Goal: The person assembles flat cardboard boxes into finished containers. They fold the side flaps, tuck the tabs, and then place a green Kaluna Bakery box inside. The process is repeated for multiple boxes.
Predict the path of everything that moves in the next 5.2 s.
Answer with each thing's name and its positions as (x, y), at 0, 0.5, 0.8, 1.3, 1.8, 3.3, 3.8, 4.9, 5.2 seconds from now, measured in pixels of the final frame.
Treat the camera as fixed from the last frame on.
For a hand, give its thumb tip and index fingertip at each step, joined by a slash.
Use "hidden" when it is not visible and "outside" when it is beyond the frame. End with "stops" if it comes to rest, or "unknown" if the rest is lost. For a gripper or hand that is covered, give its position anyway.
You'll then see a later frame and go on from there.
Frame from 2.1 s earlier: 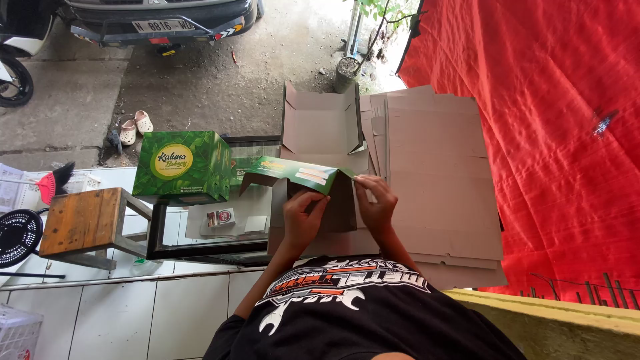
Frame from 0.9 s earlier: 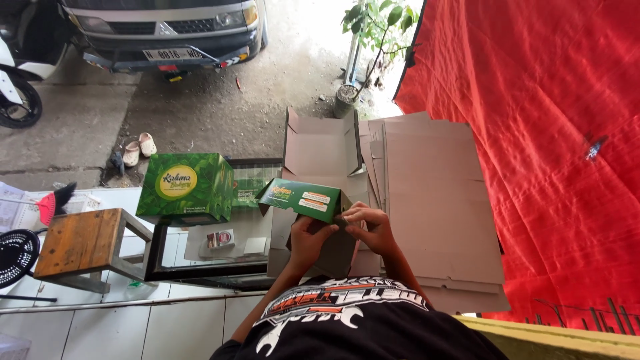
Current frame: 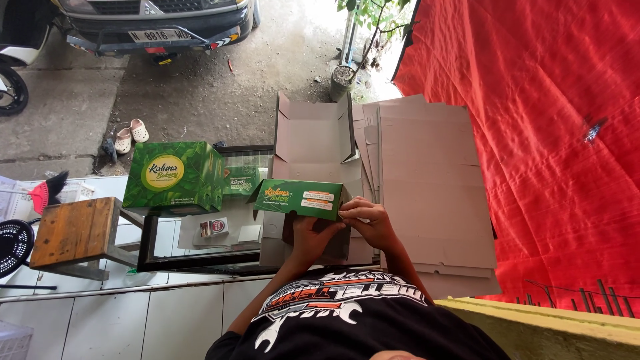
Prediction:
green Kaluna Bakery box: (303, 208) (307, 207) (308, 211) (307, 215) (347, 205) (369, 223) (361, 204) (356, 214) (356, 216)
left hand: (341, 226)/(334, 212) (344, 224)/(340, 211) (337, 222)/(337, 212) (335, 227)/(334, 216) (312, 223)/(308, 221) (324, 224)/(316, 226) (306, 208)/(312, 205) (319, 222)/(318, 216) (326, 234)/(319, 221)
right hand: (345, 221)/(342, 215) (350, 212)/(349, 206) (349, 219)/(346, 215) (340, 241)/(343, 198) (394, 197)/(391, 186) (335, 239)/(338, 217) (329, 223)/(331, 213) stops

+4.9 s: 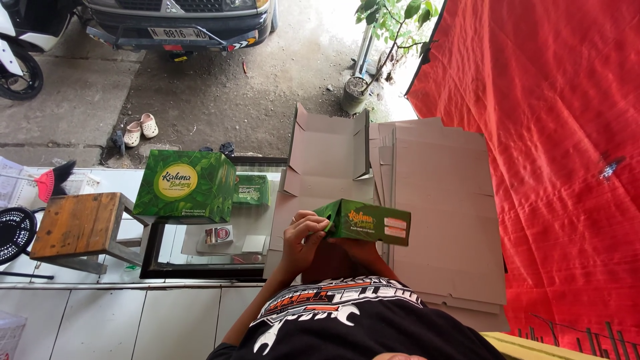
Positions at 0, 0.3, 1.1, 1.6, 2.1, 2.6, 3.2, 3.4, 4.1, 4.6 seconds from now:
green Kaluna Bakery box: (362, 226) (362, 228) (355, 220) (368, 239) (337, 211) (335, 213) (334, 220) (334, 235) (330, 228) (329, 223)
left hand: (326, 232)/(325, 226) (332, 244)/(326, 231) (330, 233)/(324, 223) (327, 233)/(323, 229) (305, 213)/(297, 210) (302, 228)/(297, 212) (298, 216)/(298, 192) (292, 222)/(300, 202) (294, 218)/(284, 197) (290, 214)/(295, 212)
right hand: (332, 240)/(341, 221) (333, 237)/(339, 220) (342, 232)/(340, 222) (336, 230)/(337, 219) (326, 245)/(323, 237) (361, 235)/(365, 235) (370, 221)/(366, 215) (371, 236)/(367, 232) (356, 229)/(355, 216) (349, 220)/(363, 206)

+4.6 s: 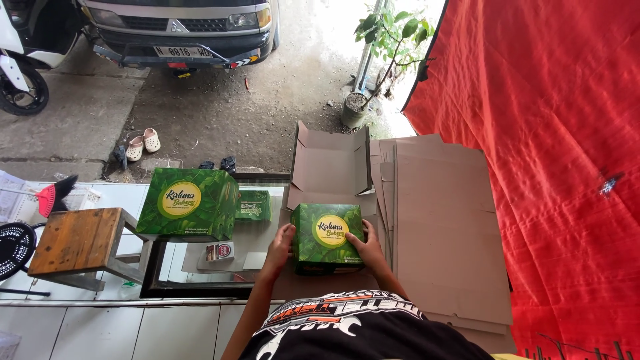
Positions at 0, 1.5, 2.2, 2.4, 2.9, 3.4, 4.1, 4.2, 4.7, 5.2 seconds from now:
green Kaluna Bakery box: (328, 236) (336, 233) (247, 211) (194, 208) (179, 190) (176, 184) stops
flat cardboard box blank: (331, 198) (331, 198) (331, 198) (331, 198) (331, 198) (331, 198) (337, 202) (337, 202) (340, 205) (350, 206)
left hand: (290, 228)/(294, 225) (312, 253)/(303, 240) (207, 261)/(188, 259) (148, 248)/(127, 239) (127, 214)/(112, 209) (123, 238)/(118, 228) (293, 222)/(275, 208) (293, 225)/(275, 210) (314, 242)/(298, 226) (314, 245)/(313, 234)
right hand: (348, 234)/(362, 219) (357, 233)/(368, 224) (294, 218)/(295, 195) (240, 216)/(254, 196) (214, 205)/(236, 178) (269, 225)/(267, 219) (357, 218)/(387, 202) (356, 220)/(385, 201) (347, 225)/(349, 209) (362, 227)/(374, 210)

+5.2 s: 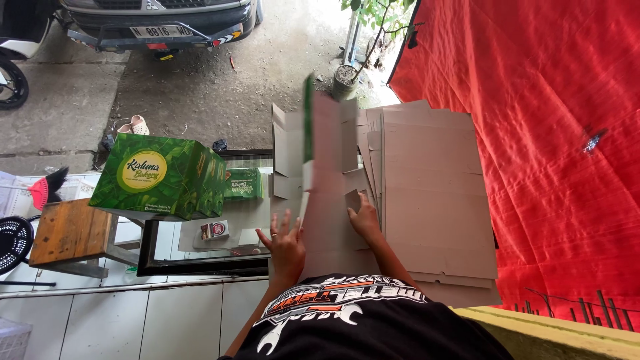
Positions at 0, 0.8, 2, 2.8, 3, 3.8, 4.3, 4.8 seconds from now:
flat cardboard box blank: (329, 190) (318, 199) (327, 193) (320, 185) (321, 189) (319, 187) (329, 183) (309, 181)
left hand: (299, 231)/(298, 221) (293, 254)/(280, 249) (278, 252)/(283, 269) (289, 244)/(294, 236) (300, 253)/(307, 243) (296, 242)/(293, 241) (305, 233)/(304, 234) (263, 247)/(262, 243)
right hand: (349, 209)/(361, 192) (365, 210)/(368, 200) (382, 228)/(380, 195) (378, 221)/(384, 200) (377, 229)/(393, 203) (351, 232)/(360, 235) (358, 228)/(365, 230) (343, 226)/(347, 229)

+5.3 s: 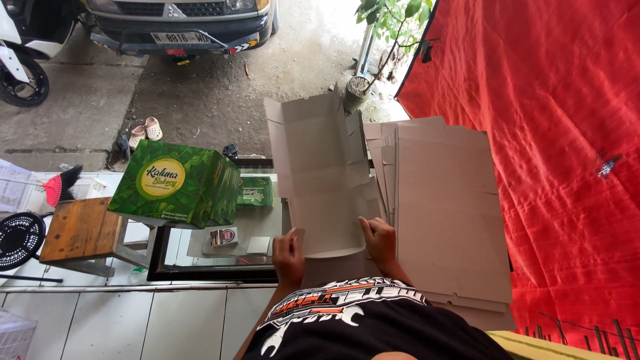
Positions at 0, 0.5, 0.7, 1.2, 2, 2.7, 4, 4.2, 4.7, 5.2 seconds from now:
left hand: (294, 237)/(293, 230) (333, 232)/(325, 219) (361, 255)/(356, 238) (359, 238)/(355, 227) (357, 237)/(352, 220) (342, 245)/(347, 230) (345, 253)/(348, 240) (344, 251)/(344, 251) (344, 260)/(345, 248) (285, 246)/(273, 209)
right hand: (361, 219)/(369, 229) (359, 214)/(365, 226) (359, 213)/(365, 225) (366, 226)/(363, 218) (362, 229)/(366, 224) (355, 233)/(363, 233) (352, 241)/(357, 239) (348, 237)/(350, 239) (358, 240)/(359, 238) (360, 246)/(363, 227)

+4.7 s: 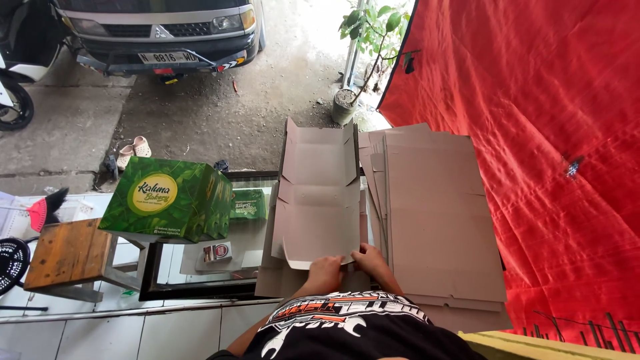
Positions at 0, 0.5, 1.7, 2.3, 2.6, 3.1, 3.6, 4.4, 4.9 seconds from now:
left hand: (340, 273)/(340, 260) (281, 263)/(266, 226) (306, 262)/(296, 257) (303, 261)/(298, 269) (305, 262)/(303, 268) (306, 263)/(304, 266) (300, 271)/(300, 266) stops
right hand: (353, 252)/(354, 250) (355, 257)/(357, 238) (316, 254)/(317, 241) (310, 261)/(305, 255) (311, 263)/(307, 254) (309, 266)/(311, 255) (300, 265)/(305, 266) (306, 267)/(308, 267) (306, 269)/(306, 269)

